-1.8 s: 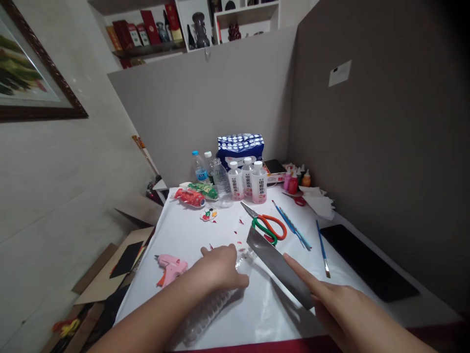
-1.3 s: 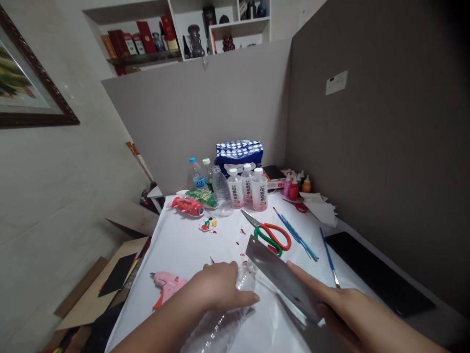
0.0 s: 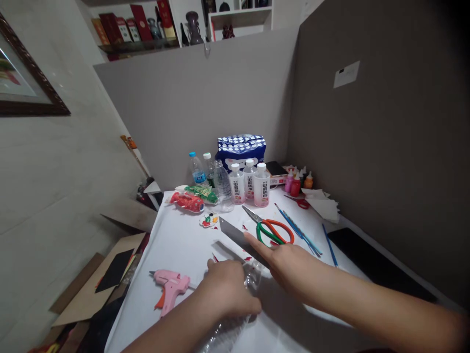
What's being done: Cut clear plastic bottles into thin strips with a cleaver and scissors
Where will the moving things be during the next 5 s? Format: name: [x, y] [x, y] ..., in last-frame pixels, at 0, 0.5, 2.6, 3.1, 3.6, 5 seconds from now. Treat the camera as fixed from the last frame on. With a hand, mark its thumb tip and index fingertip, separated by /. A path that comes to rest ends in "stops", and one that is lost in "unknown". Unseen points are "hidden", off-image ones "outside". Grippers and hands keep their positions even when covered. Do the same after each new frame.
steel cleaver with black handle: [248, 244] [260, 254] [246, 242] [244, 239] [279, 265] hidden
clear ribbed plastic bottle: [234, 312] [229, 313] [235, 302] [236, 301] [235, 307] [231, 310]
right hand: [288, 273]/[247, 235] [297, 279]/[251, 238] [284, 269]/[245, 232] [290, 279]/[246, 234] [329, 321]/[277, 254] unknown

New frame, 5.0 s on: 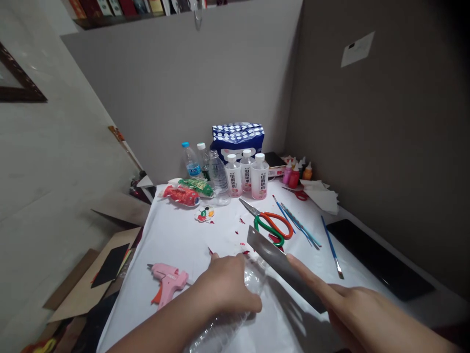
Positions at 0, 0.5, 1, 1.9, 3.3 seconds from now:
steel cleaver with black handle: hidden [286, 268] [275, 257] [253, 243] [261, 248]

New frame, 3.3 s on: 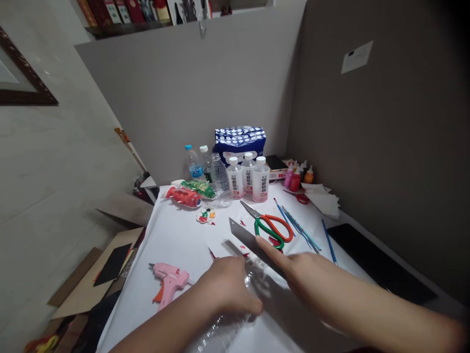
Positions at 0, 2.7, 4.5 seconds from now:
steel cleaver with black handle: [260, 249] hidden [288, 274]

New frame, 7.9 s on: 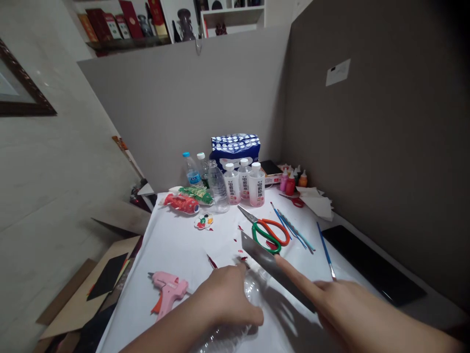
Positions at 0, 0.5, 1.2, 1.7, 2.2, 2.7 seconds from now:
steel cleaver with black handle: [279, 271] [248, 247] [288, 246] [297, 263] [283, 263] [270, 263]
clear ribbed plastic bottle: [232, 316] [234, 316] [221, 284] [215, 276] [231, 301] [231, 309]
left hand: [258, 320]/[247, 284] [259, 319]/[244, 289] [241, 280]/[227, 266] [235, 273]/[221, 261] [252, 299]/[233, 281] [262, 306]/[237, 284]
right hand: [332, 323]/[272, 255] [302, 294]/[252, 242] [307, 263]/[305, 236] [311, 279]/[306, 253] unknown

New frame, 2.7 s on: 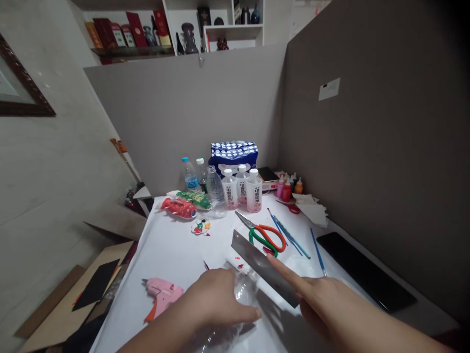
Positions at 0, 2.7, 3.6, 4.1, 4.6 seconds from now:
steel cleaver with black handle: [267, 270] [274, 276] [263, 268] [261, 233] [257, 244]
clear ribbed plastic bottle: [228, 317] [231, 325] [232, 319] [235, 316] [249, 296]
left hand: [259, 314]/[234, 292] [256, 321]/[239, 300] [255, 315]/[240, 300] [253, 316]/[238, 298] [241, 305]/[236, 293]
right hand: [307, 305]/[269, 259] [324, 328]/[272, 261] [319, 324]/[264, 256] [302, 266]/[265, 235] [270, 177]/[272, 173]

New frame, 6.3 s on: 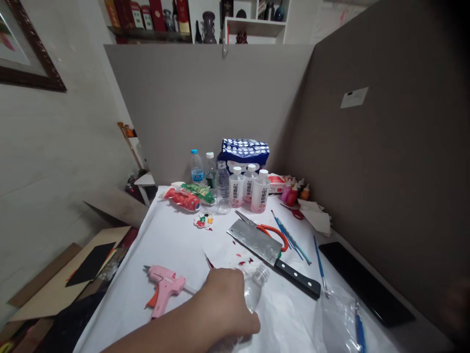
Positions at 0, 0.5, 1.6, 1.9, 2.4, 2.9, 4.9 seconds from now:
steel cleaver with black handle: [259, 244] [259, 244] [275, 260] [275, 271] [261, 263] stops
clear ribbed plastic bottle: [239, 314] [240, 315] [232, 321] [233, 322] [235, 317] [234, 314] [236, 318]
clear plastic bag with blue strip: [344, 322] hidden [305, 223] stops
left hand: [256, 322]/[238, 292] [257, 321]/[239, 295] [257, 318]/[239, 293] [261, 314]/[238, 291] [265, 303]/[243, 286] [261, 304]/[243, 294] [261, 313]/[243, 293]

